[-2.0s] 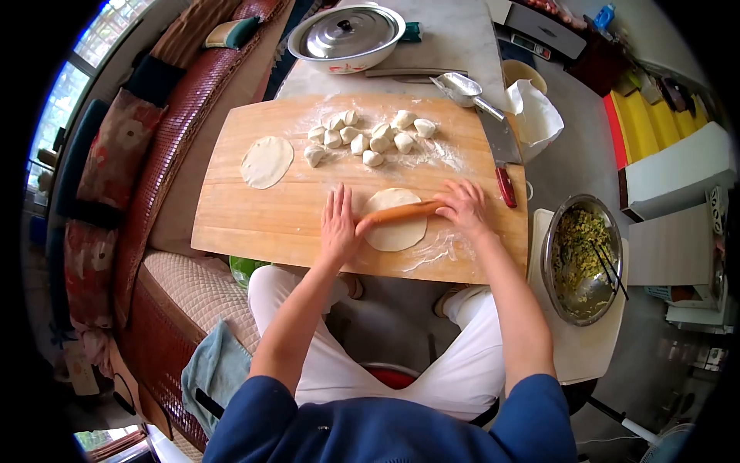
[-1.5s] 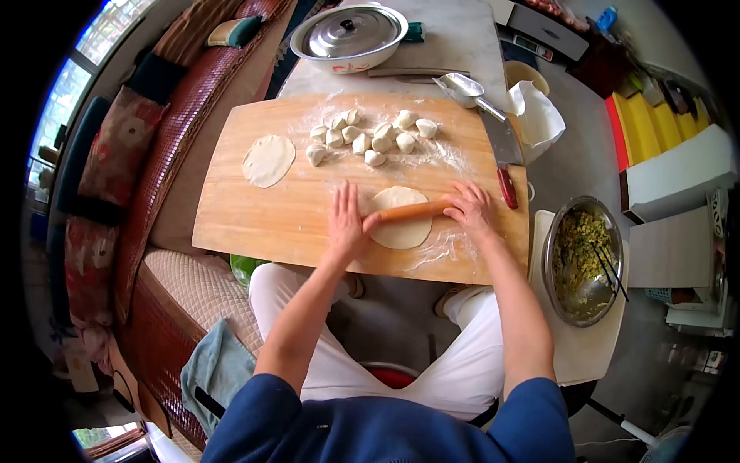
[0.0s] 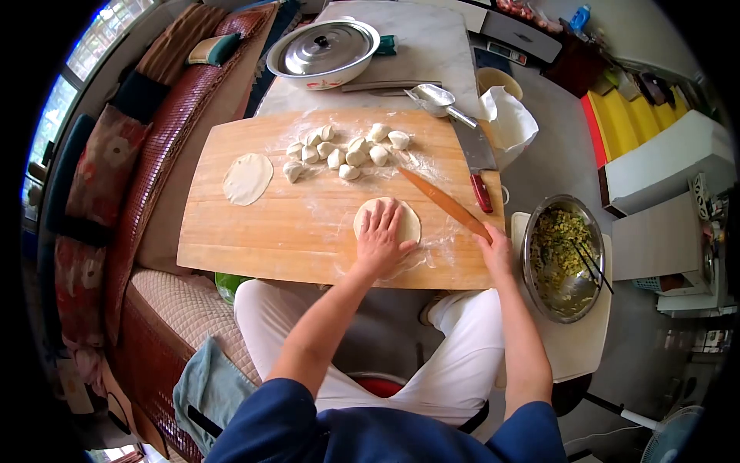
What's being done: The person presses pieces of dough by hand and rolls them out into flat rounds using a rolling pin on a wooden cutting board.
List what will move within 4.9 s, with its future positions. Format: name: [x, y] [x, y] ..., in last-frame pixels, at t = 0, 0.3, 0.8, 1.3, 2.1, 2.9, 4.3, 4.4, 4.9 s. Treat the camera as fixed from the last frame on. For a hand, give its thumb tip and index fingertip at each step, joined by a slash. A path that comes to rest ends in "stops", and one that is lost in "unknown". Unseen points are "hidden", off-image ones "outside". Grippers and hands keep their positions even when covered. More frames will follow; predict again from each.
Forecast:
wooden rolling pin: [446, 204] [408, 252] [404, 239] [405, 196] [394, 216] [420, 221] [418, 199] [419, 212] [390, 206]
flat dough round: [387, 227] [374, 234] [371, 227] [370, 222] [359, 235] [365, 242] [365, 233] stops
left hand: [413, 244]/[401, 206] [365, 275]/[357, 236] [373, 273]/[360, 230] [360, 211]/[345, 196] [367, 236]/[355, 198] [375, 257]/[375, 222] [391, 252]/[384, 211] [374, 259]/[378, 218] [366, 219]/[345, 183]
right hand: [475, 235]/[484, 224] [450, 263]/[454, 249] [444, 237]/[442, 219] [440, 216]/[442, 198] [436, 226]/[433, 211] [451, 246]/[457, 229] [455, 224]/[461, 212] [461, 234]/[466, 221] [434, 208]/[433, 191]

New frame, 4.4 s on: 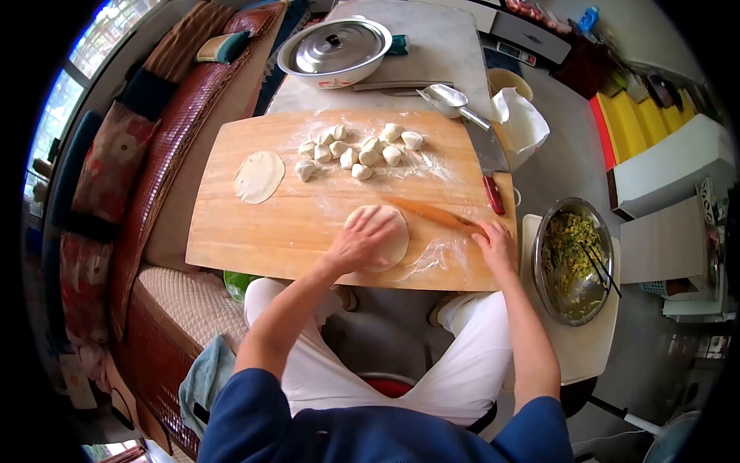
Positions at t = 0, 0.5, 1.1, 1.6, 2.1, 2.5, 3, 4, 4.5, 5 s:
wooden rolling pin: [432, 213] [404, 206] [423, 192] [416, 251] [418, 238] [430, 199] [415, 242] [429, 225] [407, 202] [422, 233]
left hand: [387, 259]/[392, 219] [379, 219]/[359, 183] [392, 216]/[366, 191] [379, 283]/[377, 240] [390, 273]/[375, 232] [393, 220]/[374, 193] [382, 286]/[375, 245] [378, 256]/[379, 225] [385, 212]/[366, 182] [382, 258]/[379, 223]
right hand: [473, 236]/[478, 222] [447, 209]/[446, 192] [458, 215]/[462, 204] [453, 255]/[452, 240] [457, 242]/[453, 223] [464, 223]/[469, 205] [452, 250]/[449, 232] [465, 248]/[471, 233] [441, 210]/[439, 191] [462, 249]/[461, 233]

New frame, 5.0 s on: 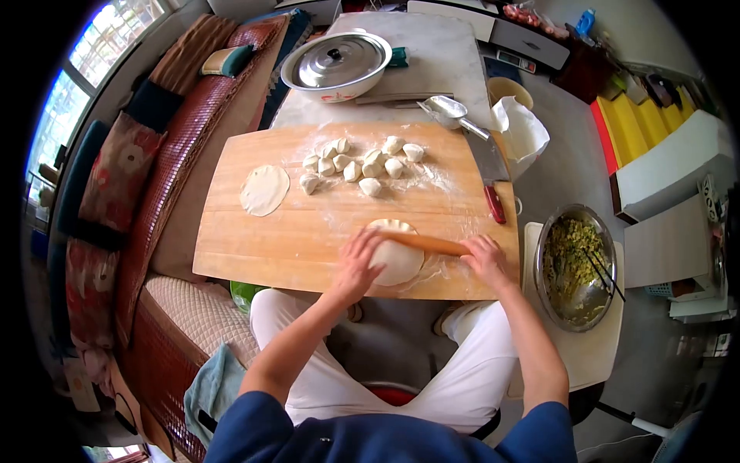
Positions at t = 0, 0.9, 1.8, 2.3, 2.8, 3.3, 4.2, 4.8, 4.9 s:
wooden rolling pin: [424, 243] [410, 234] [454, 219] [449, 201] [448, 200] [411, 226] [383, 245] [432, 226] [443, 215]
flat dough round: [391, 252] [391, 249] [397, 253] [399, 253] [365, 237] [365, 243] stops
left hand: [385, 268]/[382, 235] [389, 247]/[366, 211] [373, 256]/[362, 233] [385, 235]/[378, 227] [349, 233]/[341, 225] [369, 245]/[357, 216] [342, 255]/[326, 225] [340, 251]/[329, 233] [348, 241]/[332, 224]
right hand: [463, 258]/[462, 243] [446, 238]/[443, 222] [483, 248]/[490, 236] [471, 236]/[483, 226] [470, 236]/[483, 227] [447, 248]/[455, 234] [432, 247]/[432, 232] [468, 251]/[468, 235] [474, 247]/[477, 231]

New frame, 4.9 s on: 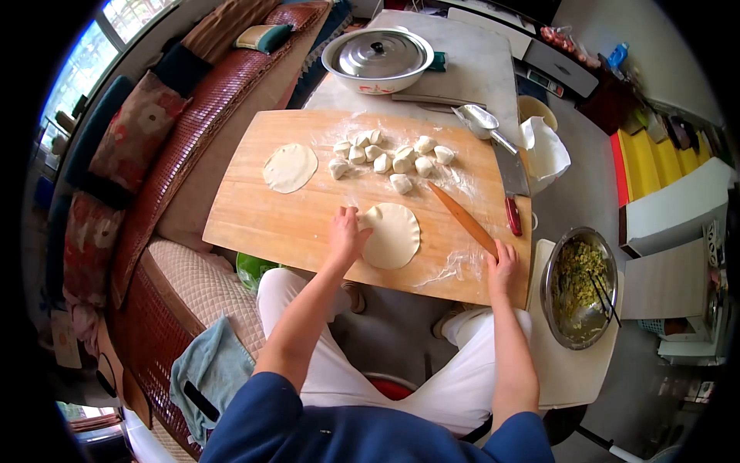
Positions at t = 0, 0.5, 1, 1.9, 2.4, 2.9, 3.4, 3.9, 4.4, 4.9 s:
wooden rolling pin: [465, 219] [461, 218] [465, 218] [467, 215] [466, 217] [467, 215] [486, 206] [483, 209] [476, 209] [477, 210]
flat dough round: [387, 235] [391, 236] [288, 175] stops
piece of dough: [401, 183] [401, 183] [401, 183] [417, 236] [421, 242] [419, 243] [450, 182] [432, 230] [412, 254] [413, 248]
left hand: [370, 231]/[356, 212] [378, 225]/[372, 219] [278, 166]/[274, 158] [419, 248]/[426, 229] [452, 241]/[446, 209] [416, 238]/[411, 227] [453, 194]/[453, 173] [444, 243]/[450, 219] [445, 256]/[442, 226] [407, 242]/[404, 227]

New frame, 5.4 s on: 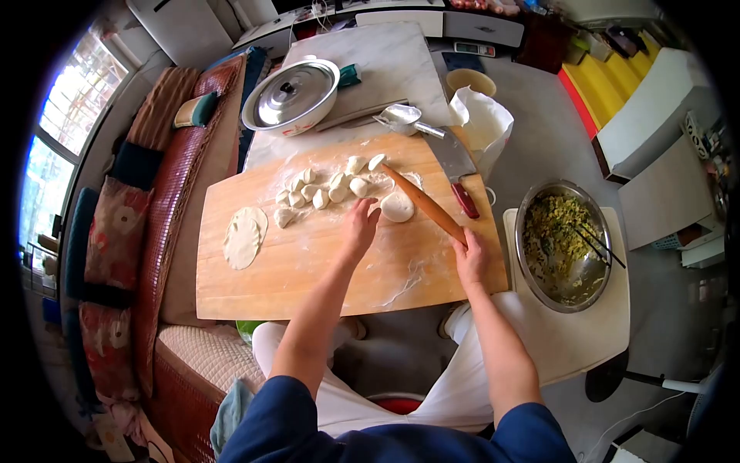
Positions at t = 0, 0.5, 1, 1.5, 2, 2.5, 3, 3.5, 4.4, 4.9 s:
wooden rolling pin: [424, 205] [423, 207] [424, 208] [369, 260] [364, 246] [369, 242] [377, 251] [380, 267] [383, 270] [394, 285]
piece of dough: [397, 207] [394, 259] [376, 269] [365, 261] [365, 260] [365, 259] [366, 260] [369, 264] [373, 269] [377, 268]
left hand: [382, 211]/[378, 200] [412, 267]/[416, 244] [403, 258]/[396, 231] [344, 278]/[326, 252] [346, 261]/[321, 233] [347, 250]/[320, 226] [356, 263]/[330, 236] [361, 291]/[340, 257] [363, 293]/[339, 261] [376, 323]/[360, 287]
right hand: [453, 239]/[463, 227] [452, 241]/[461, 229] [451, 242]/[460, 229] [401, 255]/[397, 238] [395, 238]/[391, 227] [398, 237]/[396, 223] [409, 247]/[405, 233] [413, 258]/[409, 246] [418, 264]/[411, 250] [425, 276]/[418, 263]

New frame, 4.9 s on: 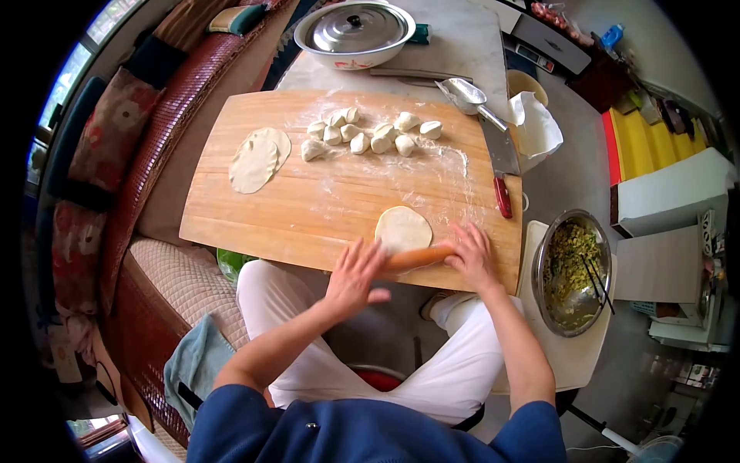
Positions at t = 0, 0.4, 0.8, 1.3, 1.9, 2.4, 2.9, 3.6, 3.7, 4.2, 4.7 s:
wooden rolling pin: [416, 258] [415, 250] [413, 228] [416, 244] [470, 188] [510, 176] [502, 173] [487, 174] [487, 175] [485, 175] [477, 179]
piece of dough: [404, 235] [407, 234] [407, 232] [410, 241] [413, 241] [471, 224] [459, 160] [390, 225] [389, 225] [413, 196] [398, 233]
left hand: [388, 293]/[383, 250] [382, 262]/[377, 221] [387, 235]/[372, 196] [389, 257]/[383, 218] [402, 239]/[396, 220] [473, 227]/[474, 206] [473, 181]/[475, 154] [378, 222]/[368, 199] [375, 225]/[368, 207] [405, 172]/[397, 166] [403, 248]/[421, 214]
right hand: [446, 259]/[444, 242] [446, 250]/[444, 233] [448, 229]/[444, 215] [450, 246]/[448, 229] [485, 226]/[497, 219] [511, 222]/[512, 220] [508, 220]/[509, 217] [499, 219]/[504, 215] [499, 220]/[504, 215] stops

